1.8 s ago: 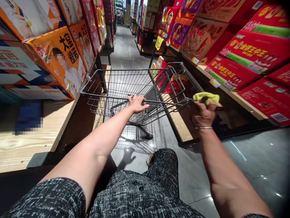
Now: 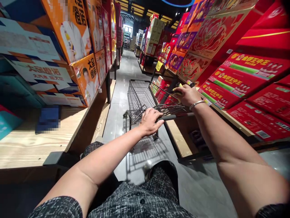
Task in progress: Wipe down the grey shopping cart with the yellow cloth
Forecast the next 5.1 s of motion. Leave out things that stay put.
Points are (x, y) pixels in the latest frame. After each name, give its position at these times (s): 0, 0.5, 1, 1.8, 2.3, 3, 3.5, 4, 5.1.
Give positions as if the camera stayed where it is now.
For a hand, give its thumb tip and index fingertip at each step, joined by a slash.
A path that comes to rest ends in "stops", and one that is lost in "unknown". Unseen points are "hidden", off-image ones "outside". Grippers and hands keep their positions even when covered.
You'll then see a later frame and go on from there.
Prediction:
yellow cloth: (178, 88) hidden hidden (180, 107) (141, 106) (205, 114) (137, 113) (197, 116) (176, 109)
left hand: (164, 122)/(163, 114) (154, 119)/(151, 116) (145, 118)/(142, 115) (144, 116)/(143, 112) (133, 112)/(138, 97) (133, 108)/(138, 106) (123, 105)/(138, 101) (131, 113)/(131, 111) (144, 119)/(142, 114)
right hand: (173, 96)/(173, 92) (144, 104)/(141, 103) unknown

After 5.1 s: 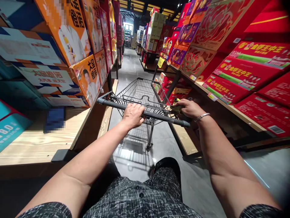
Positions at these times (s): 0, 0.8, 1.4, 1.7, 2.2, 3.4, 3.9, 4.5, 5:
grey wire shopping cart: (145, 104) (141, 107) (138, 105) (138, 105) (140, 106) (143, 108) (147, 112) (150, 119) (148, 125)
yellow cloth: (177, 105) (167, 108) (148, 118) (152, 115) (138, 114) (138, 109) (156, 116) (142, 117) (136, 87)
left hand: (143, 117)/(142, 112) (137, 108)/(140, 105) (143, 118)/(137, 126) (140, 120)/(134, 126) (139, 122)/(133, 125) (110, 110)/(113, 106) (111, 101)/(111, 96) (127, 101)/(123, 95) (127, 106)/(127, 101)
right hand: (181, 110)/(172, 107) (168, 110)/(168, 108) (143, 129)/(141, 124) (147, 124)/(147, 117) (136, 129)/(132, 120) (139, 116)/(133, 113) (158, 118)/(152, 115) (142, 117)/(138, 114) (136, 97)/(134, 89)

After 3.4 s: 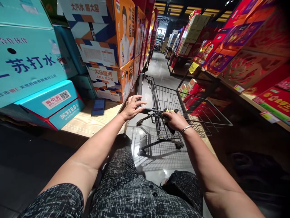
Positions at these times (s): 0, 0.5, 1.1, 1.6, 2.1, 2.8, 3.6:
grey wire shopping cart: (174, 112) (177, 117) (178, 125) (175, 130) (174, 126) (173, 124) (174, 123)
yellow cloth: (167, 113) (186, 123) (169, 121) (166, 90) (171, 100) (175, 110) (179, 128)
left hand: (143, 108)/(146, 105) (144, 100)/(144, 96) (157, 103)/(153, 97) (154, 107)/(155, 103) (155, 108)/(155, 101) (155, 108)/(156, 96) (156, 107)/(156, 96)
right hand: (168, 119)/(162, 115) (188, 126)/(180, 121) (170, 121)/(165, 117) (165, 100)/(164, 92) unknown

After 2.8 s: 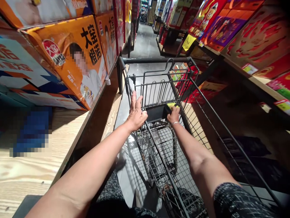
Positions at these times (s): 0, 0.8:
yellow cloth: (172, 107) (176, 129)
right hand: (170, 116)/(170, 108) (171, 133)/(170, 134)

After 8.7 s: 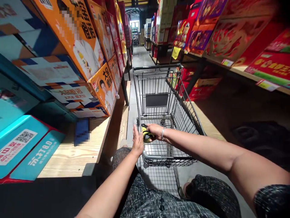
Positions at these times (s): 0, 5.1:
grey wire shopping cart: (163, 118) (192, 120)
yellow cloth: (146, 134) (138, 128)
right hand: (144, 131)/(142, 129) (146, 134)/(135, 134)

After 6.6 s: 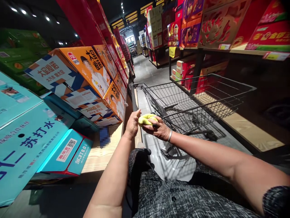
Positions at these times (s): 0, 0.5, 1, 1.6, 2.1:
grey wire shopping cart: (186, 106) (182, 104) (181, 104) (182, 104) (178, 103)
yellow cloth: (147, 120) (155, 112) (179, 106) (160, 108) (177, 130)
left hand: (135, 117)/(141, 110) (147, 122)/(147, 114) (151, 121)/(146, 113) (149, 118)/(153, 112) (144, 117)/(145, 112)
right hand: (148, 130)/(141, 131) (159, 121)/(151, 119) (183, 111)/(175, 108) (162, 117)/(153, 110) (177, 134)/(172, 133)

